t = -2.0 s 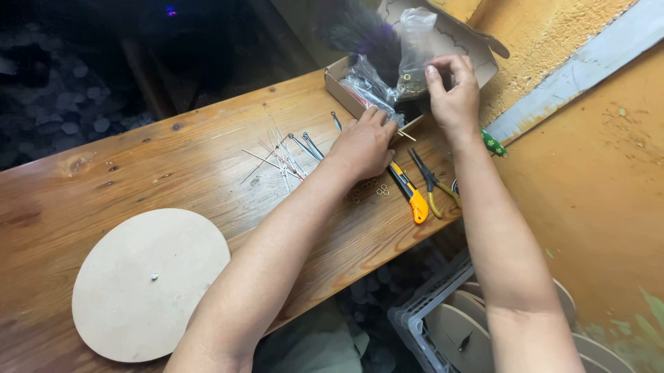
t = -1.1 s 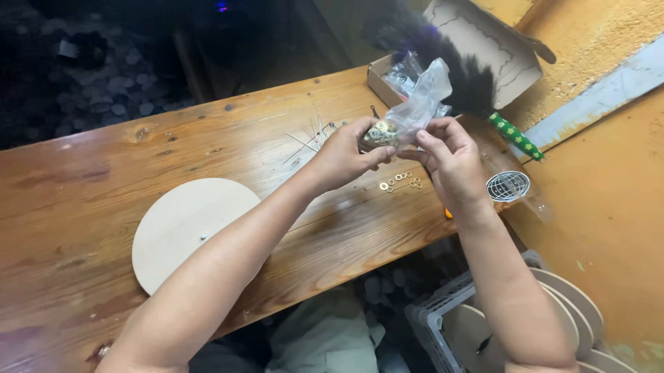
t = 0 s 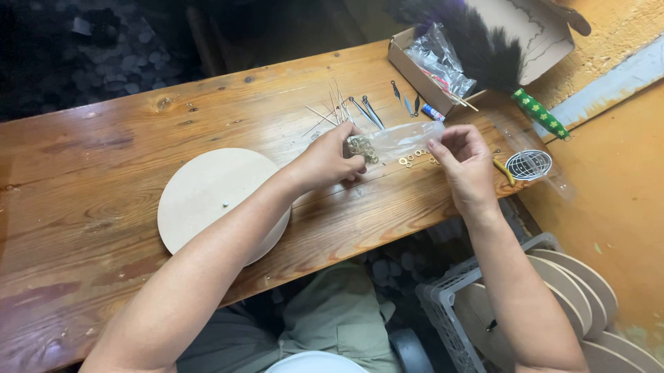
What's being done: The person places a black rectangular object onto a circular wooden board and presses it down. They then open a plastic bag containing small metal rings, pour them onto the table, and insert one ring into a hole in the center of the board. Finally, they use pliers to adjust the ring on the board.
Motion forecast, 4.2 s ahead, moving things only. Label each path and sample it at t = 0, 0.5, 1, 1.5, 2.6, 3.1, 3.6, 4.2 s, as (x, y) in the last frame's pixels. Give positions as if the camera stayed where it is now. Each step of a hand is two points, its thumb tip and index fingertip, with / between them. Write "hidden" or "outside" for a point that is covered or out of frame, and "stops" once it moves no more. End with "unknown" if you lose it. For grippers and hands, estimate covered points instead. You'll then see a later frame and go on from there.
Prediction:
clear plastic bag of metal rings: (394, 143) (390, 145) (394, 149) (398, 150) (393, 155) (396, 159) (406, 161) (406, 155)
left hand: (363, 163)/(367, 146) (361, 153)/(363, 134) (364, 154)/(366, 137) (366, 154)/(366, 139) (374, 159)/(373, 151) (378, 172)/(371, 150) (391, 175)/(385, 161) (395, 160)/(394, 151)
right hand: (429, 141)/(444, 133) (430, 155)/(437, 147) (435, 151)/(439, 152) (442, 151)/(443, 154) (437, 152)/(437, 155) (436, 154)/(439, 156) (432, 157)/(435, 158) (430, 155)/(431, 157)

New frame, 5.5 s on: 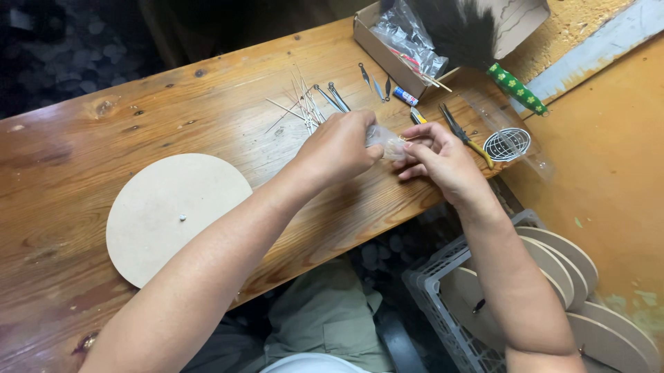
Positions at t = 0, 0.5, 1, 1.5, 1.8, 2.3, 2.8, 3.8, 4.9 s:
clear plastic bag of metal rings: (384, 142) (384, 143) (383, 144) (384, 142) (381, 140) (375, 137) (378, 132) (378, 130) (373, 135)
left hand: (380, 146)/(372, 137) (377, 144)/(371, 136) (381, 149)/(372, 139) (379, 148)/(369, 138) (373, 148)/(364, 138) (363, 161)/(353, 148) (385, 163)/(370, 151) (372, 156)/(366, 155) (370, 161)/(368, 159)
right hand: (404, 146)/(405, 134) (403, 147)/(401, 138) (403, 146)/(400, 137) (405, 139)/(403, 131) (404, 136)/(404, 128) (410, 119)/(409, 109) (399, 107)/(402, 96) (404, 153)/(401, 140) (395, 118)/(411, 111)

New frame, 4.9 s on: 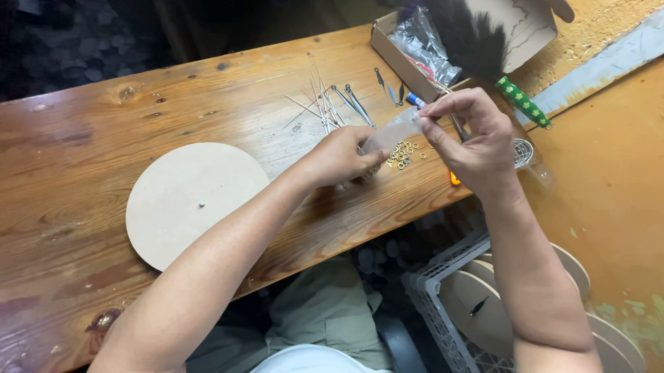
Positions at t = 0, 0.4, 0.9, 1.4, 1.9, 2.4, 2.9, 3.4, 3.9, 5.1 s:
left hand: (384, 160)/(382, 159) (384, 156)/(381, 155) (387, 154)/(387, 143) (381, 148)/(379, 149) (382, 147)/(381, 151) (383, 148)/(379, 151) (384, 148)/(381, 152) (387, 146)/(382, 150) (390, 143)/(380, 144) (392, 135)/(388, 130)
right hand: (415, 119)/(432, 113) (408, 127)/(411, 116) (403, 127)/(403, 123) (417, 157)/(411, 139) (421, 156)/(423, 145) (410, 159)/(414, 147) (410, 157)/(412, 148) (405, 154)/(411, 148) (409, 144)/(412, 143) (394, 132)/(389, 122)

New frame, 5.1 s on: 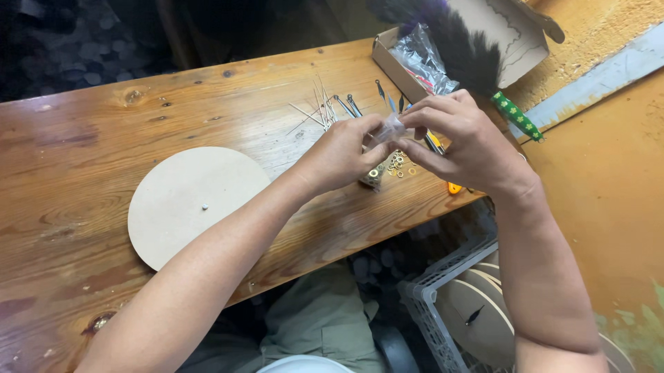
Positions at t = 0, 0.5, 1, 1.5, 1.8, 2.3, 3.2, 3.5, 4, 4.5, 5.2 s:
clear plastic bag of metal rings: (383, 140) (402, 126) (498, 37) (466, 70) stops
flat brass washer: hidden hidden hidden hidden hidden hidden (205, 198) (207, 202) (196, 209) (199, 211) (192, 213)
left hand: (395, 143)/(390, 139) (385, 151)/(383, 127) (374, 155)/(374, 145) (310, 187)/(316, 167) (178, 208)/(185, 193) (163, 271)/(164, 254) (187, 281)/(169, 251) (187, 282)/(171, 254) (189, 283)/(173, 255) (188, 285)/(174, 253) (188, 292)/(167, 252)
right hand: (398, 140)/(394, 131) (431, 98)/(428, 97) outside/(549, 0) (463, 70)/(466, 68) (429, 153)/(429, 152) (448, 166)/(450, 162) (211, 202)/(208, 191) (213, 202)/(211, 198) (206, 206)/(198, 199) (213, 212)/(188, 205) (218, 213)/(203, 211)

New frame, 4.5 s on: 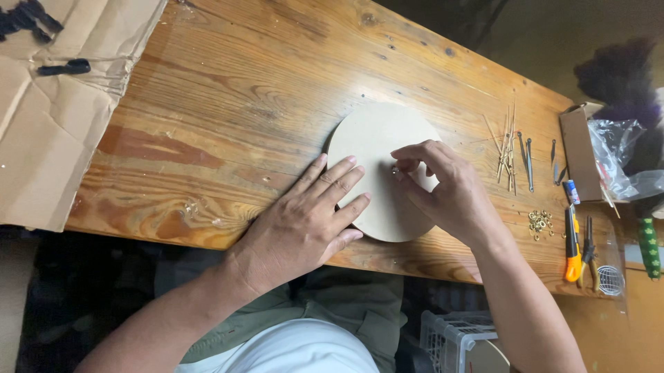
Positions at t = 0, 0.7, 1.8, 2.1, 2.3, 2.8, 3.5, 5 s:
flat brass washer: (395, 170) (396, 170) (388, 168) (386, 169) (375, 171) stops
left hand: (359, 232)/(366, 197) (373, 243)/(365, 193) (388, 213)/(389, 168) (392, 221)/(392, 168) (385, 257)/(400, 166) (383, 258)/(401, 169) (378, 257)/(401, 169) (376, 254)/(396, 167)
right hand: (402, 178)/(392, 158) (420, 185)/(412, 176) (417, 191)/(405, 173) (416, 195)/(404, 176) (411, 193)/(403, 176) (458, 201)/(462, 188) (554, 228)/(555, 226) (555, 226)/(555, 229)

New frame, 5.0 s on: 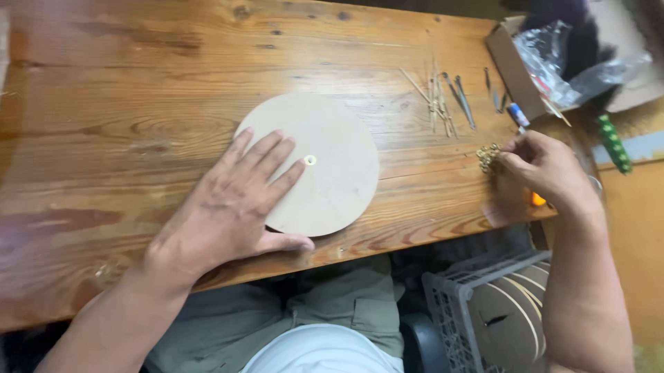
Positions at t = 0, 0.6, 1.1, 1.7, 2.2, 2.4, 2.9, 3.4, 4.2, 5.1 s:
round wooden board: (308, 163) (308, 164) (307, 166) (294, 199) (289, 206) (289, 212) (294, 209) (294, 209) (289, 203) (285, 207)
small brass nut ring: hidden (500, 150) (428, 156) (335, 188) (307, 181) (307, 180) (316, 183) (308, 182) (295, 187) (288, 190)
left hand: (312, 251)/(305, 159) (306, 254)/(302, 163) (295, 239)/(299, 192) (291, 276)/(287, 230) (297, 290)/(287, 233) (285, 263)/(277, 224) (315, 193)/(312, 190) (303, 187)/(304, 187) (313, 279)/(297, 230) (315, 281)/(294, 234)
right hand: (505, 157)/(507, 160) (501, 154)/(502, 146) (430, 162)/(431, 151) (339, 195)/(339, 186) (312, 190)/(306, 174) (311, 188)/(308, 171) (319, 182)/(324, 172) (311, 184)/(310, 180) (301, 197)/(299, 182) (306, 198)/(288, 185)

